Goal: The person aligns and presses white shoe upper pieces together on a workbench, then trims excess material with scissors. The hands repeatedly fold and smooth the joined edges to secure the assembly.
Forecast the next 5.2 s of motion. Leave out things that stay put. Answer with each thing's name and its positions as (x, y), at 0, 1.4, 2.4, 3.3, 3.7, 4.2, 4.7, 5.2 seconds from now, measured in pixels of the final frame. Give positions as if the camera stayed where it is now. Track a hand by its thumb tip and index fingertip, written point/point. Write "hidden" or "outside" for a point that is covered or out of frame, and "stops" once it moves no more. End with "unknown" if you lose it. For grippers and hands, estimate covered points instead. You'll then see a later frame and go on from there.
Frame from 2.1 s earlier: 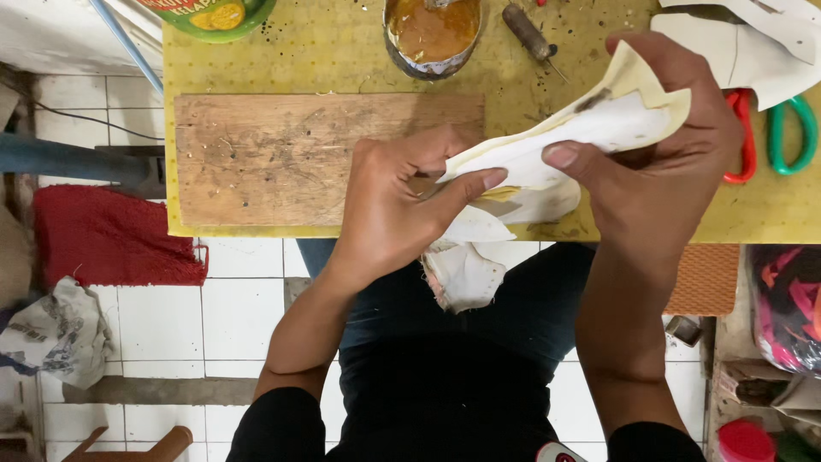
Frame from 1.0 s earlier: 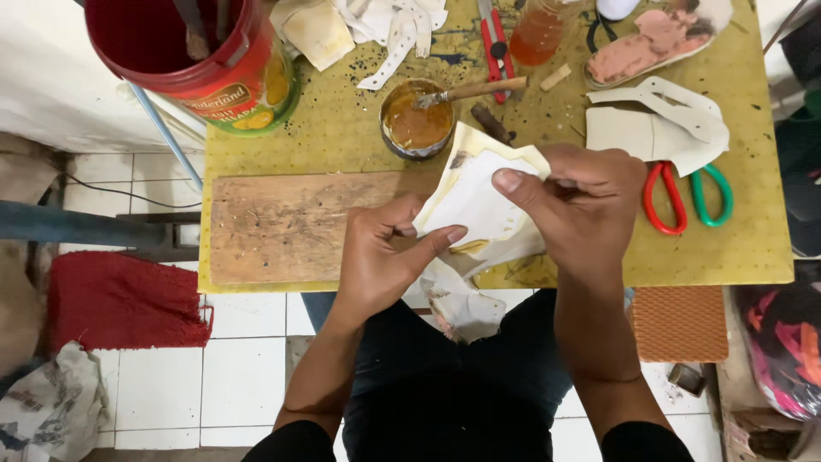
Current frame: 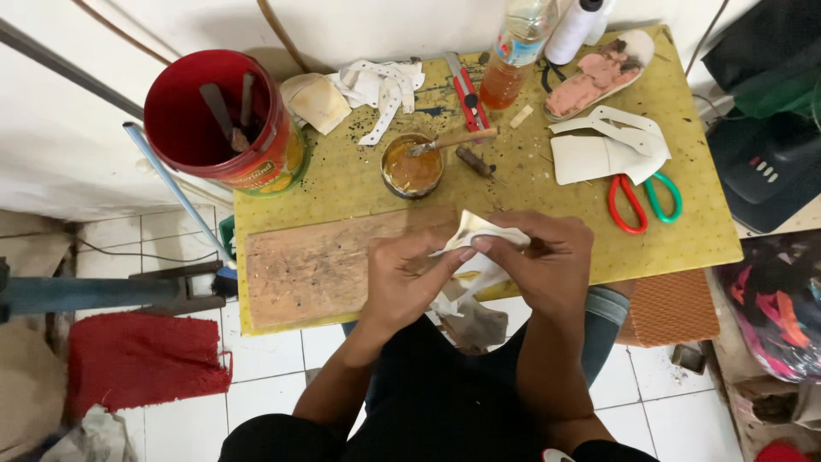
white shoe upper with glued lining: (475, 257) (534, 234) (563, 194) (573, 178) (566, 179) (548, 179) stops
left hand: (475, 253)/(467, 261) (476, 269)/(480, 259) (491, 247)/(489, 236) (504, 227)/(495, 196) (513, 219)/(508, 182) (493, 221)/(482, 209) (494, 232)/(476, 188) (472, 214)/(478, 213)
right hand: (477, 247)/(493, 232) (582, 226)/(620, 129) (596, 147)/(621, 125) (599, 135)/(622, 120) (579, 153)/(610, 137) (588, 138)/(616, 125) (589, 135)/(613, 118) (589, 138)/(597, 120)

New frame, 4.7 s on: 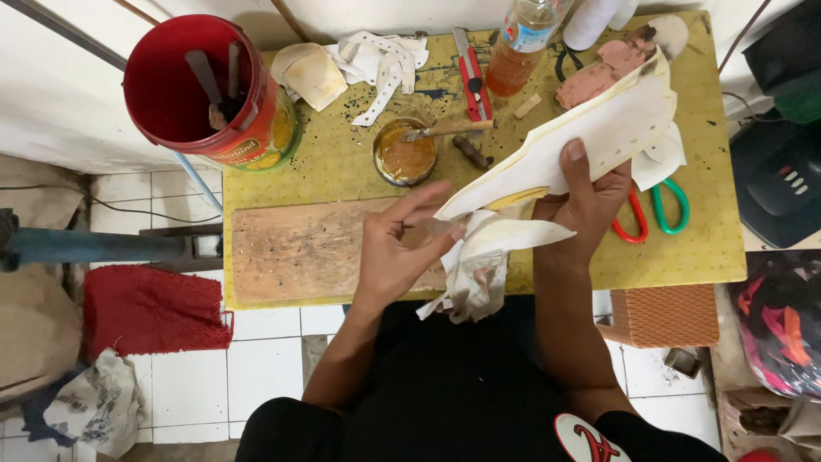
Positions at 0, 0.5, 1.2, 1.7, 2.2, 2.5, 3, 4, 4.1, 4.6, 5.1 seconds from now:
white shoe upper with glued lining: (532, 186) (528, 185) (513, 210) (486, 217) (479, 214) (476, 220) (483, 215) (484, 223) (485, 220) (486, 219) (499, 210)
left hand: (465, 239)/(451, 192) (445, 218)/(450, 218) (433, 229)/(431, 229) (419, 240)/(417, 265) (465, 240)/(460, 259) (455, 234)/(450, 254) (482, 277)/(452, 256) (463, 223)/(461, 226) (470, 225)/(468, 227) (486, 230)/(482, 234) (495, 283)/(475, 222)
right hand: (574, 146)/(604, 130) (576, 148)/(588, 129) (599, 136)/(584, 129) (532, 166)/(536, 145) (466, 260)/(470, 279) (475, 269)/(478, 294) (499, 253)/(494, 268) (516, 264)/(522, 283) (518, 251)/(515, 269) (474, 267)/(522, 231) (503, 268)/(561, 253)

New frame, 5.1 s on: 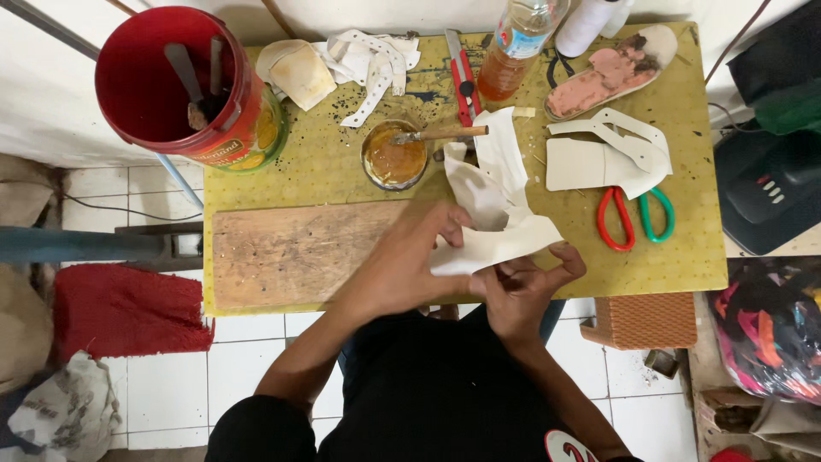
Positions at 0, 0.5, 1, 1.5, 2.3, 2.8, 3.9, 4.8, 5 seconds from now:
white shoe upper with glued lining: (494, 218) (489, 223) (496, 220) (482, 220) (482, 225) (477, 228) (542, 297) (533, 313) (528, 317)
left hand: (489, 296)/(470, 231) (450, 250)/(451, 246) (477, 260)/(481, 254) (472, 229)/(471, 234) (449, 218)/(481, 223) (452, 218)/(473, 214) (525, 282)/(554, 187) (521, 322)/(519, 304) (523, 325)/(500, 307)
right hand: (495, 275)/(554, 262) (489, 263)/(547, 254) (485, 278)/(557, 239) (498, 265)/(508, 249) (506, 263)/(492, 247) (496, 275)/(481, 250) (593, 309)/(589, 280) (577, 328)/(571, 303) (570, 337)/(571, 313)

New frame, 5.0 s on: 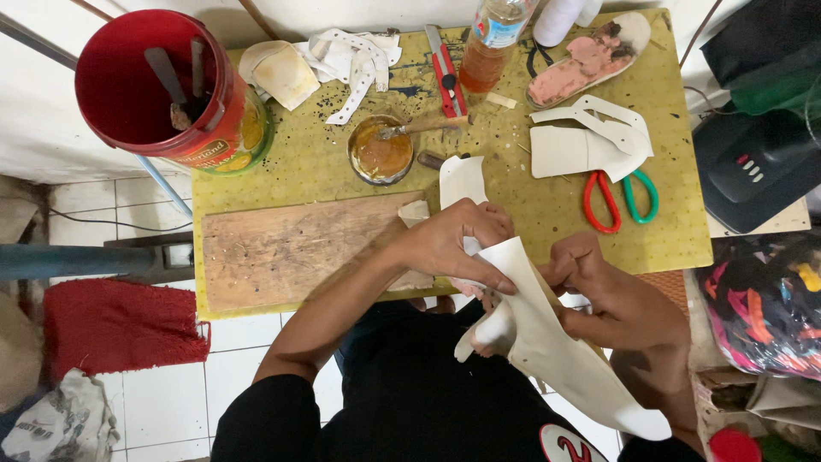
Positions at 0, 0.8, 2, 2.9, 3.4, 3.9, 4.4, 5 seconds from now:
white shoe upper with glued lining: (520, 295) (507, 291) (491, 266) (488, 270) (490, 265) (485, 255) (467, 230) (445, 213)
left hand: (515, 300)/(492, 286) (514, 298)/(504, 286) (507, 295)/(504, 290) (501, 293)/(484, 295) (501, 291)/(477, 293) (490, 264)/(474, 281) (445, 222)/(441, 205) (437, 276)/(423, 279)
right hand: (563, 313)/(562, 289) (537, 296)/(548, 274) (527, 273)/(530, 203) (513, 286)/(560, 193) (517, 258)/(549, 188) (507, 237)/(531, 187) (498, 210)/(512, 164) (470, 197)/(474, 178)

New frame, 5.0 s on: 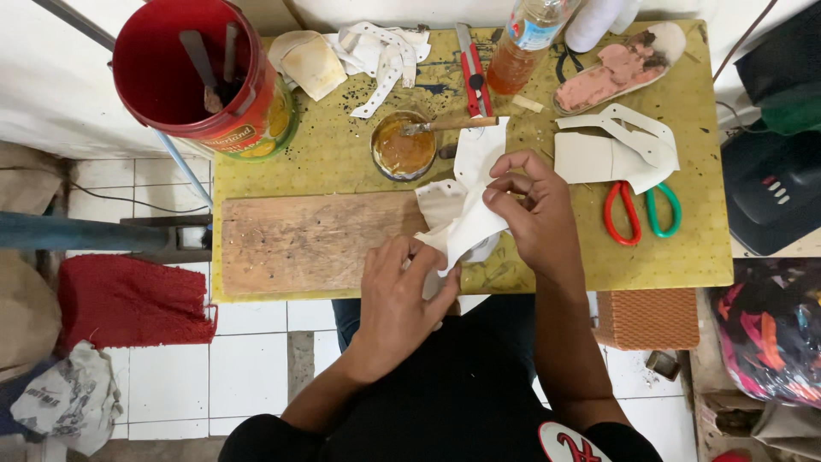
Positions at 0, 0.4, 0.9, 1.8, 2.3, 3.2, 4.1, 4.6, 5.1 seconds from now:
white shoe upper with glued lining: (466, 216) (451, 227) (433, 233) (445, 225) stops
left hand: (454, 278)/(439, 280) (427, 246)/(422, 246) (411, 224)/(409, 229) (434, 220)/(430, 212) (436, 222)/(443, 215) (425, 217)/(426, 215) (419, 232)/(431, 214) (423, 231)/(470, 184) (439, 222)/(488, 185)
right hand: (491, 201)/(496, 182) (489, 190)/(509, 151) (440, 231)/(445, 224) (447, 211)/(452, 217) (456, 206)/(456, 210) (456, 205)/(456, 178) (451, 226)/(502, 144) (457, 242)/(481, 157) (458, 231)/(463, 218)

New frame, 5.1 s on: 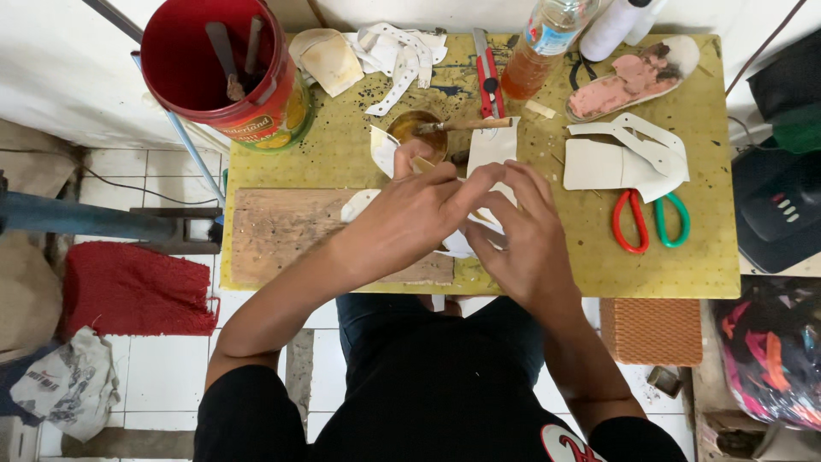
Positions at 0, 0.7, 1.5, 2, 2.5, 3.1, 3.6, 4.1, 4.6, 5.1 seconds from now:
white shoe upper with glued lining: (455, 216) (472, 199) (482, 207) (461, 238) (464, 236) (462, 225) stops
left hand: (448, 215)/(499, 179) (460, 231)/(461, 206) (436, 172)/(463, 206) (460, 205)/(480, 195) (500, 256)/(517, 247) (502, 235)/(520, 213) (513, 239)/(535, 216) (513, 243)/(529, 211) (513, 251)/(531, 219) (497, 247)/(505, 216)
right hand: (467, 225)/(473, 212) (514, 228)/(528, 211) (533, 224)/(542, 211) (525, 254)/(539, 239) (525, 255)/(535, 246) (522, 246)/(531, 237) (522, 249)/(540, 236) (527, 243)/(544, 226) (544, 241)/(559, 202) (549, 247)/(563, 190)

